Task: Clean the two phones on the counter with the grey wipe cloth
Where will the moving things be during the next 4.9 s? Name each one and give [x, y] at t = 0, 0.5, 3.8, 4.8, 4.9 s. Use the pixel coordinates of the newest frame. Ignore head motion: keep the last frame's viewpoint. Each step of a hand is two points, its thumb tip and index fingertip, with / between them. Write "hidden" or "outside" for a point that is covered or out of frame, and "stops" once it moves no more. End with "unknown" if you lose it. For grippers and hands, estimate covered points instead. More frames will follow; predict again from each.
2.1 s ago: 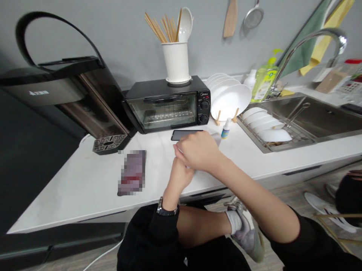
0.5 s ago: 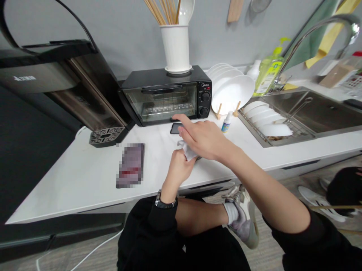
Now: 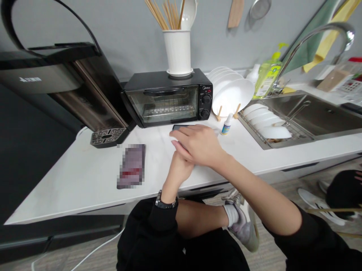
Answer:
grey wipe cloth: hidden hidden [214, 140] [212, 155] [211, 157]
left hand: [195, 154]/[196, 150] [194, 157]/[191, 161] [192, 158]/[193, 157] [194, 160]/[192, 157] [193, 162]/[192, 157]
right hand: [173, 141]/[176, 139] [169, 146]/[179, 146] [178, 148]/[176, 152] [217, 135]/[212, 150] [216, 135]/[211, 151]

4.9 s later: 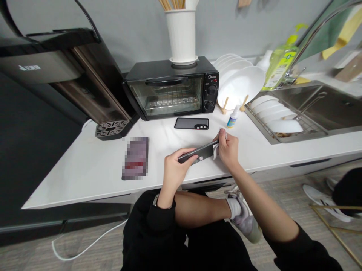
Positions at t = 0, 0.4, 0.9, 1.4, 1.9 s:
black smartphone: [199, 152] [214, 144] [213, 143] [213, 140] [214, 139]
grey wipe cloth: [215, 151] [208, 145] [208, 147] [210, 143] [211, 143]
left hand: [196, 155]/[195, 150] [196, 161]/[197, 166] [195, 158]/[196, 163] [194, 156]/[195, 162] [193, 156]/[196, 160]
right hand: [221, 128]/[215, 144] [188, 157]/[183, 147] [185, 156]/[178, 143] [185, 152]/[177, 136] [184, 150]/[178, 140]

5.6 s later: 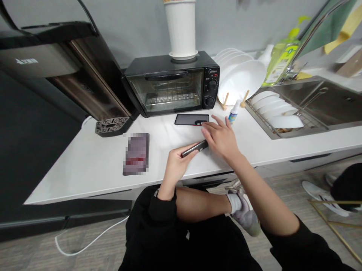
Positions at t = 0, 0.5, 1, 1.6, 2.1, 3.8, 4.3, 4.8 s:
black smartphone: [198, 148] [191, 150] [187, 153] [191, 150] hidden [211, 141] [212, 141] [208, 142]
grey wipe cloth: hidden hidden [216, 135] [200, 145] [186, 154] hidden hidden [202, 145]
right hand: [198, 132]/[196, 128] [190, 137]/[191, 131] [182, 145]/[183, 136] [188, 142]/[189, 135] [175, 155]/[176, 139] [170, 158]/[172, 137] [169, 157]/[173, 140] [166, 157]/[162, 140]

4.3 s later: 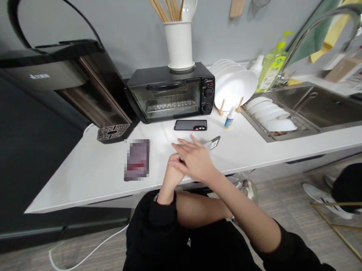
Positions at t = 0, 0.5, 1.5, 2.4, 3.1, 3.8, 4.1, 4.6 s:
black smartphone: [210, 145] [206, 146] [198, 149] [191, 155] [192, 154] [200, 149] [191, 155] [211, 143]
grey wipe cloth: hidden [201, 148] [187, 153] [201, 153] [203, 151] [186, 158] [200, 151] [185, 157]
right hand: [169, 161]/[173, 145] [167, 161]/[163, 145] [189, 142]/[189, 143] [201, 134]/[197, 135] [202, 133]/[199, 134] [187, 144]/[186, 140] [199, 135]/[197, 136] [180, 153]/[179, 145]

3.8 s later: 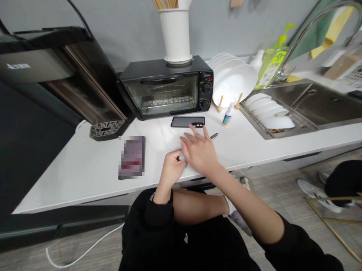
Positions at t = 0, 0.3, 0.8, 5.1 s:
black smartphone: [198, 147] [188, 153] [209, 141] [183, 150]
grey wipe cloth: [183, 156] [198, 149] [182, 155] [194, 169]
left hand: [191, 156]/[191, 158] [193, 156]/[194, 154] [189, 158]/[188, 162] [203, 149]/[203, 156]
right hand: [184, 142]/[183, 137] [196, 132]/[194, 133] [177, 151]/[176, 142] [193, 139]/[186, 135]

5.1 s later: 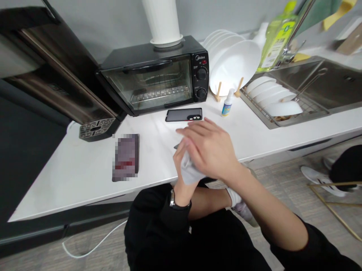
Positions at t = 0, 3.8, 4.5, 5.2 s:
black smartphone: [178, 147] [185, 153] [197, 167] [198, 174]
grey wipe cloth: [190, 169] [178, 193] [206, 171] hidden
left hand: [200, 145]/[201, 153] [169, 144]/[180, 124] [192, 152]/[193, 133] [188, 144]/[200, 135]
right hand: [187, 135]/[180, 130] [179, 181]/[177, 151] [208, 159]/[207, 158] unknown

